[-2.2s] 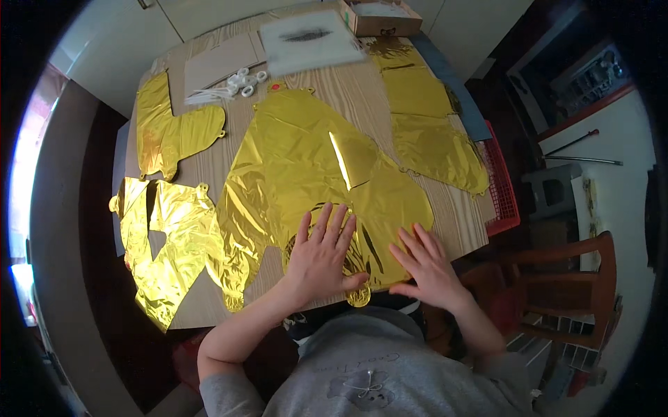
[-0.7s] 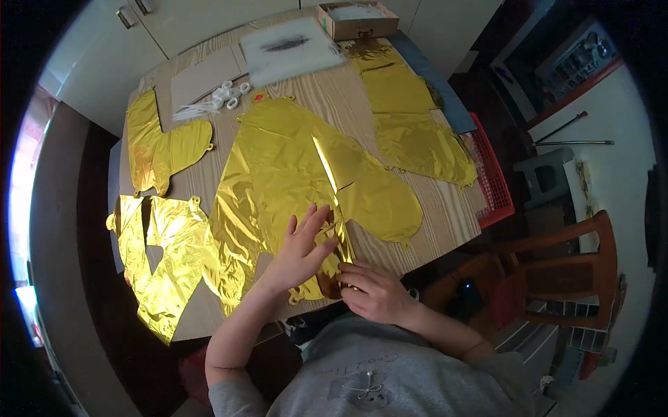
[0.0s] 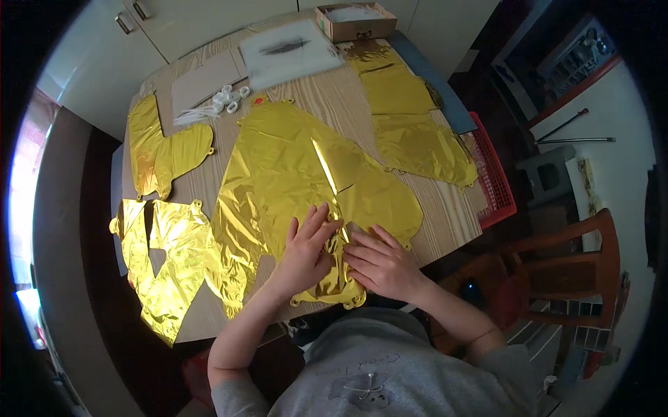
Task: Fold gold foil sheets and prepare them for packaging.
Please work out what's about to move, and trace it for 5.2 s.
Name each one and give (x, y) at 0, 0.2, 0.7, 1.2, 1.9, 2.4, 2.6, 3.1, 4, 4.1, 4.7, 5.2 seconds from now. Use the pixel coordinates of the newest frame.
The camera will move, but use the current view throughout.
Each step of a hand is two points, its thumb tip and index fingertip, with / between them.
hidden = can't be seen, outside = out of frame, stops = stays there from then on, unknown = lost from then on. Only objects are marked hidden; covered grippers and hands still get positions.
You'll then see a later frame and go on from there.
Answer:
large gold foil balloon sheet: (301, 198) (301, 197) (300, 196) (300, 197) (287, 189) (282, 186) (283, 187) (283, 188) (282, 181) (282, 180) (289, 177) (289, 177)
left hand: (325, 251)/(340, 222) (344, 261)/(347, 234) (343, 254)/(342, 215) (348, 265)/(340, 213) (351, 264)/(343, 214) stops
right hand: (353, 273)/(349, 259) (355, 272)/(350, 261) (355, 280)/(350, 265) (370, 296)/(360, 276) (324, 161)/(338, 148) (318, 145)/(315, 144) (313, 140)/(315, 134) (325, 176)/(317, 161) (314, 171)/(308, 137) (314, 172)/(308, 137) (361, 185)/(367, 147) (395, 215)/(407, 198)

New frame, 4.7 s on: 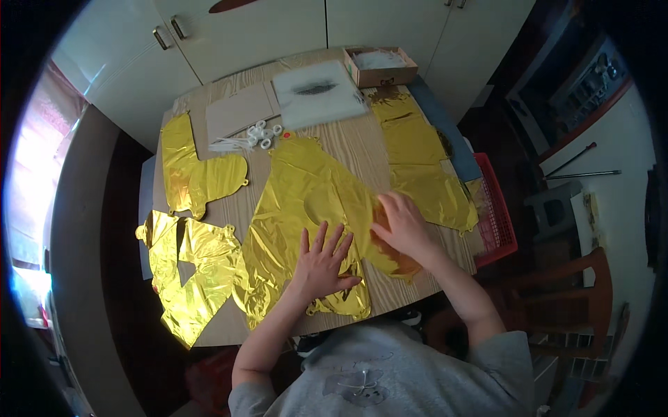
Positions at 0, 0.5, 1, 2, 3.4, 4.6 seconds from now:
left hand: (358, 279)/(348, 234) (356, 279)/(346, 233) (353, 279)/(345, 233) (315, 243)/(303, 218) (311, 250)/(303, 211) (338, 211)/(331, 164)
right hand: (375, 225)/(382, 193) (402, 252)/(413, 237) (400, 249)/(408, 227) (340, 248)/(339, 238) (346, 254)/(342, 229) (346, 254)/(342, 229)

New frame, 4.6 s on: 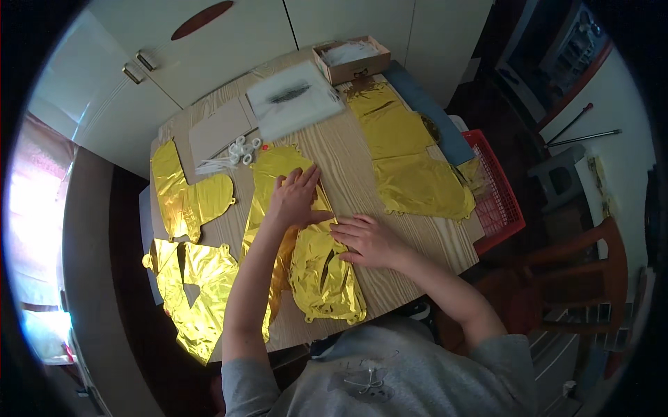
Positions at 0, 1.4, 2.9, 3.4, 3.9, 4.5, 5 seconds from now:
left hand: (329, 216)/(315, 169) (330, 222)/(313, 164) (304, 204)/(293, 192) (314, 183)/(305, 182) (309, 185)/(304, 182) (325, 196)/(322, 187) (315, 180)/(309, 158)
right hand: (341, 258)/(334, 233) (359, 246)/(347, 243) (368, 263)/(355, 258) (341, 265)/(333, 238) stops

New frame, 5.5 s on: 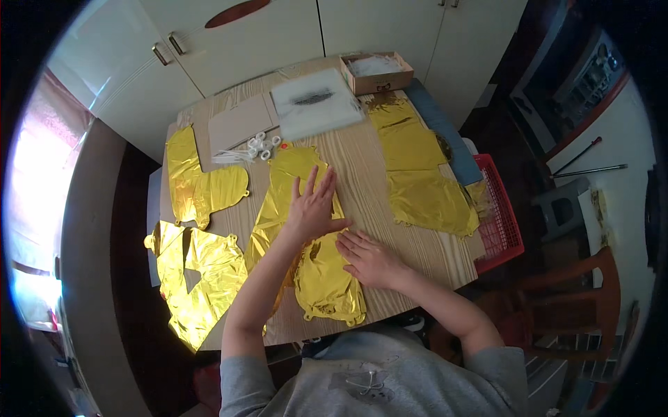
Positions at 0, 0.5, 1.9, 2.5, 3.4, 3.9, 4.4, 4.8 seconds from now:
left hand: (348, 223)/(331, 173) (333, 176)/(300, 142) (311, 267)/(295, 268) (306, 270)/(299, 268) (297, 264)/(279, 245) (284, 223)/(270, 205) (296, 221)/(281, 199) (307, 265)/(286, 237)
right hand: (346, 268)/(341, 242) (347, 269)/(341, 244) (348, 239)/(343, 216) unknown

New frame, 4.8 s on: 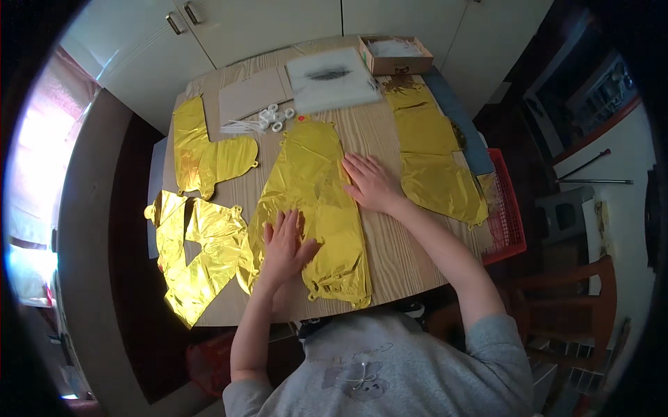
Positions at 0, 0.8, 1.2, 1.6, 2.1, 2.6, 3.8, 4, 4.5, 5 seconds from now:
left hand: (313, 241)/(293, 211) (308, 249)/(285, 218) (256, 277)/(233, 281) (267, 278)/(258, 282) (345, 256)/(334, 255) (309, 215)/(292, 190) (298, 193)/(291, 170) unknown
right hand: (346, 187)/(347, 159) (344, 215)/(345, 184) (322, 248)/(310, 224) (319, 256)/(305, 237) (317, 213)/(322, 200) (334, 214)/(329, 207) (337, 217)/(332, 214) stops

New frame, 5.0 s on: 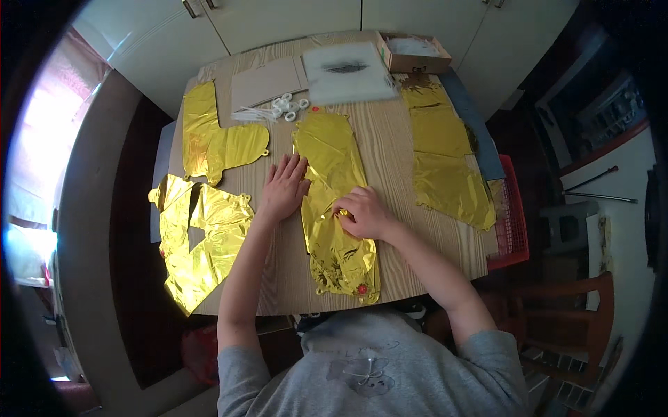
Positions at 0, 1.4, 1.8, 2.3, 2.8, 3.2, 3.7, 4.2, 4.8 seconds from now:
left hand: (306, 181)/(301, 158) (308, 177)/(295, 151) (308, 177)/(295, 152) (307, 177)/(297, 152) (302, 172)/(297, 149) (298, 169)/(295, 145) (300, 169)/(296, 145) (300, 169)/(297, 147) (306, 194)/(302, 171)
right hand: (343, 216)/(338, 210) (346, 214)/(340, 211) (346, 214)/(340, 211) (346, 215)/(341, 212) (346, 215)/(340, 212) (341, 218)/(328, 204) (316, 222)/(302, 204) (323, 246)/(304, 241) (329, 262)/(308, 258)

